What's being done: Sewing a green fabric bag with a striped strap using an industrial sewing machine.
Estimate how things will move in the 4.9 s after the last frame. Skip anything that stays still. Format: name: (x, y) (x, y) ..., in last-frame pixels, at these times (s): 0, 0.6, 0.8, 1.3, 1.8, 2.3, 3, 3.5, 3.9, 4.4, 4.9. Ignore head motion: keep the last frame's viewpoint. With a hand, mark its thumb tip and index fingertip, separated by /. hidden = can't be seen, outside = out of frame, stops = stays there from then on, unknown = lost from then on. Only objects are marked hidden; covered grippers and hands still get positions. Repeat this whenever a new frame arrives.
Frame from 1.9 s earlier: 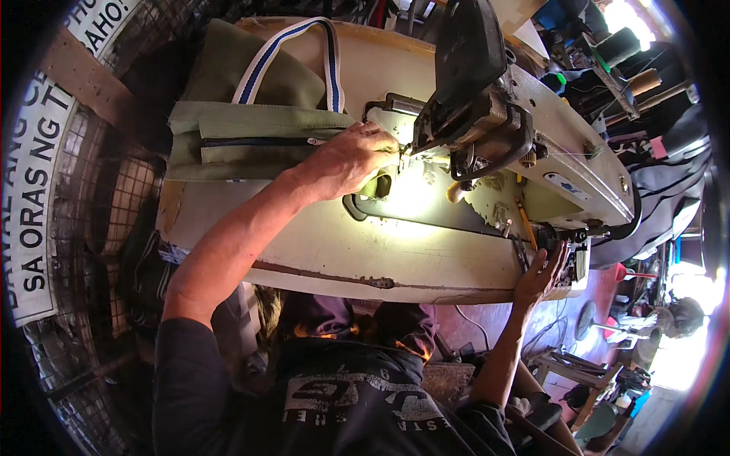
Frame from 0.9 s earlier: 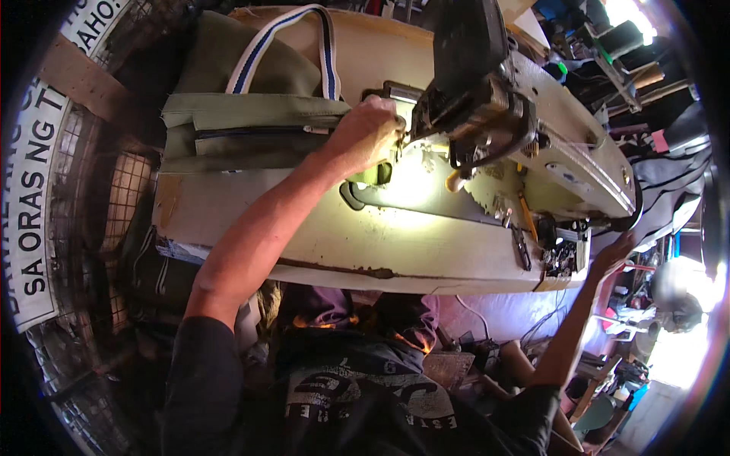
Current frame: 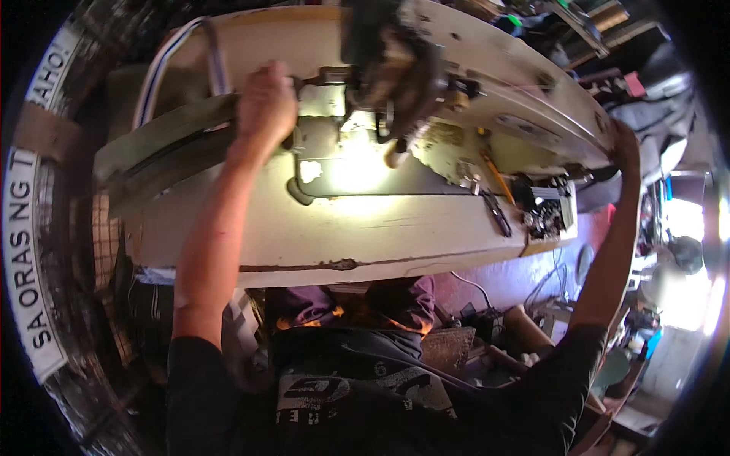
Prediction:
green fabric bag with striped strap: (188, 137) (159, 187) (154, 213) (154, 211) (152, 212) (205, 223) (214, 220) (212, 221) (208, 223) (208, 223) (203, 213)
black thread snips: (496, 213) (495, 210) (499, 206) (285, 175) (311, 181) (396, 210) (403, 215) (376, 215) (483, 223) (504, 230) (504, 230)
left hand: (284, 87)/(283, 75) (235, 132)/(234, 128) (242, 154)/(239, 151) (249, 163)/(244, 156) (250, 166)/(245, 159) (353, 203)/(344, 180) (355, 186)/(345, 170) (358, 192)/(345, 174) (313, 173)/(309, 158) (308, 251)/(302, 224) (337, 229)/(329, 200)
right hand: (612, 137)/(612, 119) (517, 213)/(528, 197) (502, 215)/(506, 196) (291, 184)/(306, 176) (318, 187)/(330, 187) (372, 207)/(379, 194) (383, 217)/(404, 202) (364, 212)/(383, 203) (475, 219)/(490, 211) (384, 219)/(393, 198) (371, 212)/(369, 194)

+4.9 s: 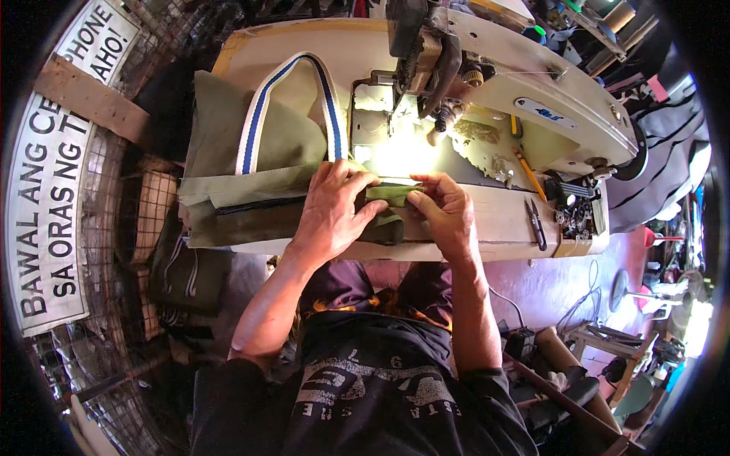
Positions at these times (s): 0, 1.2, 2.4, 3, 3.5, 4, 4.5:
left hand: (383, 207)/(378, 180) (382, 194)/(376, 188) (392, 204)/(406, 184) (389, 211)/(407, 180) (387, 214)/(405, 183) (407, 189)/(413, 170) (436, 188)/(440, 176)
right hand: (414, 196)/(413, 180) (415, 185)/(412, 170) (425, 178)/(433, 171) (430, 181)/(439, 170) (440, 178)/(440, 174) (441, 181)/(447, 167) (445, 192)/(457, 169)

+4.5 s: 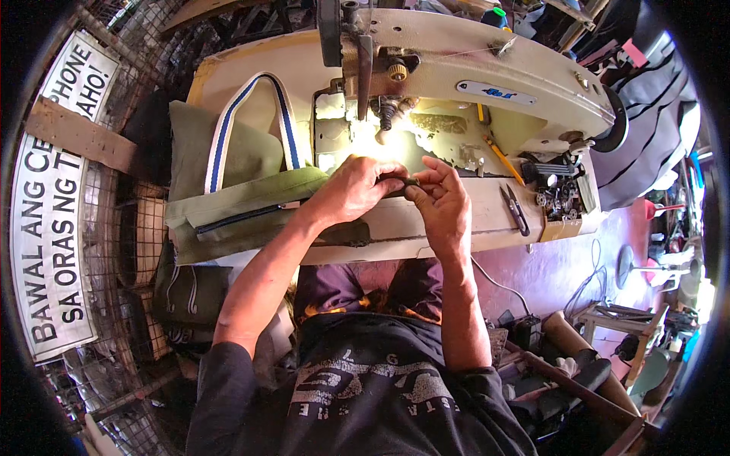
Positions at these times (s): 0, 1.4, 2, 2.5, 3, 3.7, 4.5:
green fabric bag with striped strap: (245, 189) (236, 176) (236, 174) (238, 174) (239, 173) (240, 172) (234, 173)
left hand: (400, 185)/(405, 174) (373, 205)/(370, 191) (375, 206)/(373, 196) (373, 201)/(372, 195) (370, 197)/(368, 196) (369, 194)/(367, 186) (347, 182)/(355, 163)
right hand: (411, 188)/(421, 164) (385, 191)/(375, 171) (396, 197)/(393, 187) (394, 188)/(391, 183) (393, 185)/(393, 180) (382, 183)/(392, 172) (390, 200)/(374, 182)

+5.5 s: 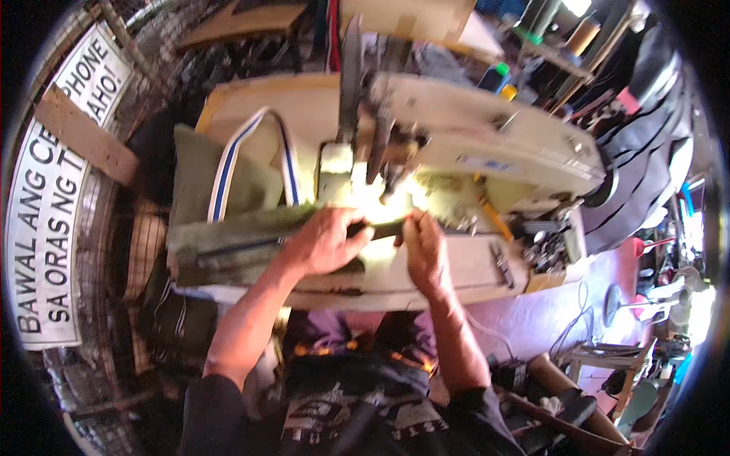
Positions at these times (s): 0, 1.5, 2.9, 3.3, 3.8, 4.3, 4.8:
left hand: (374, 235)/(367, 226) (388, 231)/(388, 235) (371, 256)/(391, 221) (361, 257)/(371, 217) (356, 260)/(369, 217) (353, 259)/(364, 233) (355, 268)/(362, 249)
right hand: (407, 221)/(404, 221) (405, 227)/(405, 224) (394, 228)/(382, 226) (389, 236)/(373, 228) (383, 241)/(370, 236) (376, 245)/(370, 243) (372, 251)/(369, 247)

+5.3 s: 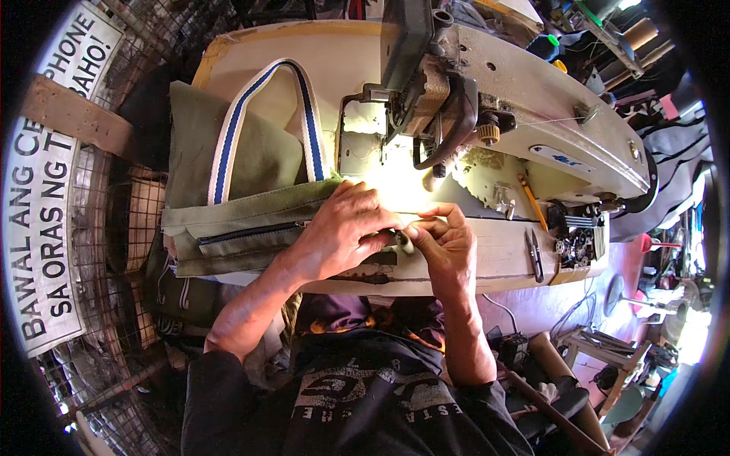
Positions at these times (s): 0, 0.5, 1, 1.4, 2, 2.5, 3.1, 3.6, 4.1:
left hand: (389, 243)/(406, 219) (410, 188)/(401, 184) (403, 174)/(402, 174) (404, 174)/(400, 172) (388, 173)/(384, 170) (385, 170)/(388, 162) (371, 211)/(395, 190) (369, 211)/(393, 190) (390, 202)/(398, 190)
right hand: (411, 228)/(412, 217) (415, 185)/(407, 189) (414, 204)/(404, 188) (412, 206)/(395, 186) (394, 205)/(395, 192) (396, 228)/(389, 200) (405, 229)/(393, 204) (409, 206)/(398, 191) (420, 196)/(417, 176)

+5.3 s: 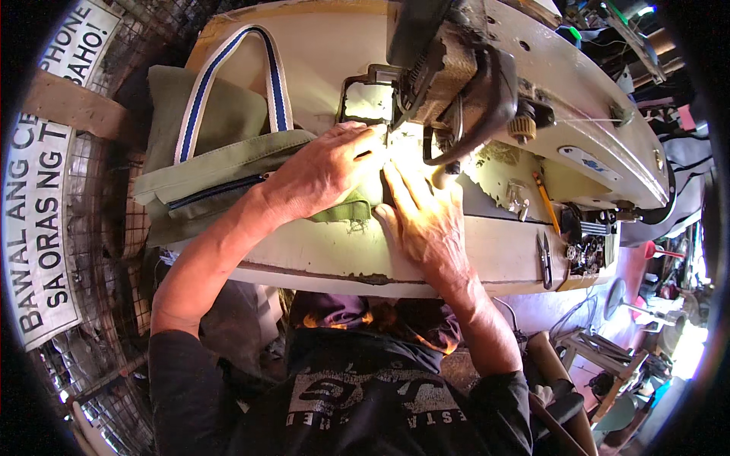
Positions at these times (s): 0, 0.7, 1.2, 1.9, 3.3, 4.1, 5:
left hand: (369, 175)/(390, 152) (363, 173)/(388, 151) (363, 175)/(384, 151) (366, 178)/(384, 157) (371, 160)/(384, 148) (371, 157)/(376, 145) (369, 157)/(376, 146)
right hand: (382, 215)/(392, 170) (384, 210)/(396, 162) (676, 187)/(684, 172) (667, 186)/(671, 162) (403, 204)/(404, 170) (666, 155)/(663, 143) (677, 189)/(676, 177)

